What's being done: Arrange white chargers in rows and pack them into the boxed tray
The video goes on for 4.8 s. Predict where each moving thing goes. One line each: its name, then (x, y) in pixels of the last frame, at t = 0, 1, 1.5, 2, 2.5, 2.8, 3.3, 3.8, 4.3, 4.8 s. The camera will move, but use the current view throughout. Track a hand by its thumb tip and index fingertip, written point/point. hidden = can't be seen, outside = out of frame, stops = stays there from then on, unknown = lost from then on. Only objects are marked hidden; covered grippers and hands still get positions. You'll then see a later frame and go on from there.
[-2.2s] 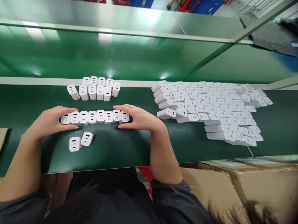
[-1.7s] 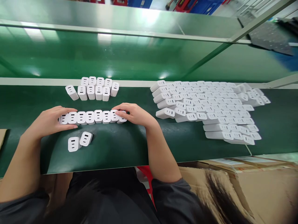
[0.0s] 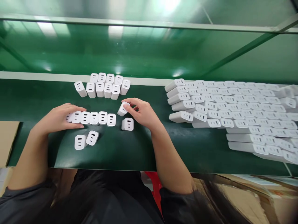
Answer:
group of four white chargers: (81, 118) (92, 118) (93, 119) (93, 119) (93, 118) (92, 118) (91, 118) (90, 116) stops
pair of white chargers: (107, 119) (115, 122) stops
white charger: (123, 109) (126, 115) (128, 115) (132, 118) (131, 116) (131, 115) (130, 115) (133, 111) (199, 133) (239, 134)
white charger: (128, 124) (131, 124) (132, 126) (135, 129) (135, 126) (134, 125) (133, 124) (133, 118) (196, 141) (235, 142)
left hand: (84, 126)/(85, 111) (95, 125)/(95, 107) (84, 110)/(92, 103) (81, 104)/(91, 106) (86, 110)/(91, 107) (89, 116)/(93, 108) (90, 120)/(95, 109) (89, 118)/(93, 107) (89, 118)/(94, 108) (93, 122)/(96, 109)
right hand: (124, 105)/(121, 104) (119, 125)/(115, 109) (125, 119)/(122, 111) (130, 132)/(125, 112) (129, 130)/(127, 109) (127, 129)/(126, 108) (132, 130)/(126, 108) (132, 124)/(130, 109) (190, 143)/(197, 127) (210, 130)/(221, 115)

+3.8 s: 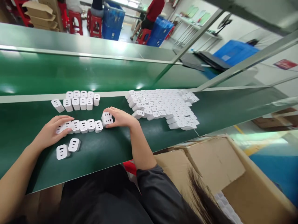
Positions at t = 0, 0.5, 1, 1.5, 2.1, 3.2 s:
group of four white chargers: (72, 127) (72, 126) (73, 126) (66, 128) (62, 132) (22, 165)
pair of white chargers: (95, 126) (95, 126) (95, 126) (83, 125) (78, 129) (87, 131)
white charger: (107, 116) (152, 124) (167, 119) hidden hidden hidden
white charger: (108, 122) (152, 130) (168, 124) hidden hidden hidden
left hand: (70, 129)/(73, 120) (71, 129)/(75, 120) (75, 132)/(76, 120) (75, 132)/(75, 119) (75, 134)/(72, 122) outside/(34, 141)
right hand: (108, 127)/(105, 115) (149, 133)/(150, 120) (155, 120)/(157, 110) (81, 132)/(76, 120) (77, 134)/(70, 123) (37, 166)/(8, 156)

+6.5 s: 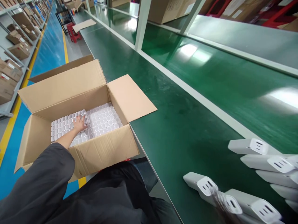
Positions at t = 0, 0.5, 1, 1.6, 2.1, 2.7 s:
pair of white chargers: (256, 210) (256, 210) (256, 210) (246, 210) (257, 221) (231, 172)
white charger: (200, 184) (200, 184) (200, 184) (199, 170) (210, 180) (197, 189)
white charger: (223, 202) (223, 202) (223, 202) (219, 186) (229, 196) (219, 190)
left hand: (88, 125)/(84, 116) (89, 131)/(81, 133) (132, 128)/(131, 120) (217, 201)/(223, 180) (235, 214)/(251, 192) (231, 156)/(219, 161)

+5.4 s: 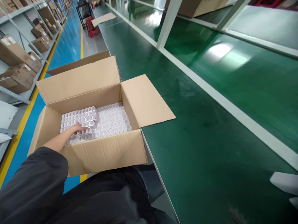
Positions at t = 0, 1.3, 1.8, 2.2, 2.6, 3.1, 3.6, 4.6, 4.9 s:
left hand: (88, 127)/(79, 123) (89, 139)/(91, 135) unknown

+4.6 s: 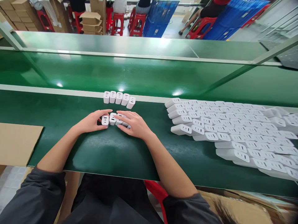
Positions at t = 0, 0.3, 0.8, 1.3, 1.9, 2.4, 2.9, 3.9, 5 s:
row of five white chargers: (112, 120) (112, 125) (113, 125) (114, 126) (117, 125) (115, 126) (117, 125) (111, 128) (115, 135)
left hand: (107, 126)/(112, 111) (105, 130)/(112, 114) (111, 133)/(115, 113) (115, 131)/(118, 118) (116, 128)/(118, 121) (115, 132)/(115, 121) (117, 129)/(118, 120) (115, 133)/(116, 123) (111, 121)/(112, 121)
right hand: (119, 124)/(114, 117) (118, 128)/(112, 124) (109, 126)/(112, 117) (123, 128)/(122, 120) (123, 129)/(120, 118) (116, 129)/(126, 126) (131, 131)/(131, 123) (125, 137)/(122, 127) (121, 130)/(119, 126)

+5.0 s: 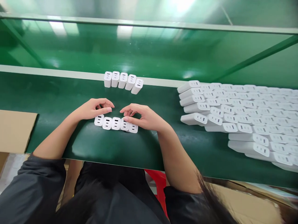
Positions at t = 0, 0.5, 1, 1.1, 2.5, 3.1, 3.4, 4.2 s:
row of five white chargers: (122, 81) (122, 81) (122, 81) (122, 81) (127, 81) (131, 101) (129, 111) (122, 117)
left hand: (112, 109)/(113, 109) (110, 114)/(112, 113) (114, 114)/(116, 110) (117, 120)/(120, 112) (125, 87)/(129, 71) (135, 103)/(133, 92) (135, 114)/(130, 100) (127, 120)/(126, 106)
right hand: (123, 119)/(120, 115) (131, 107)/(124, 105) (132, 104)/(125, 103) (133, 103)/(125, 102) (131, 95)/(131, 83) (142, 98)/(137, 96) (141, 106)/(135, 104) (144, 120)/(132, 102)

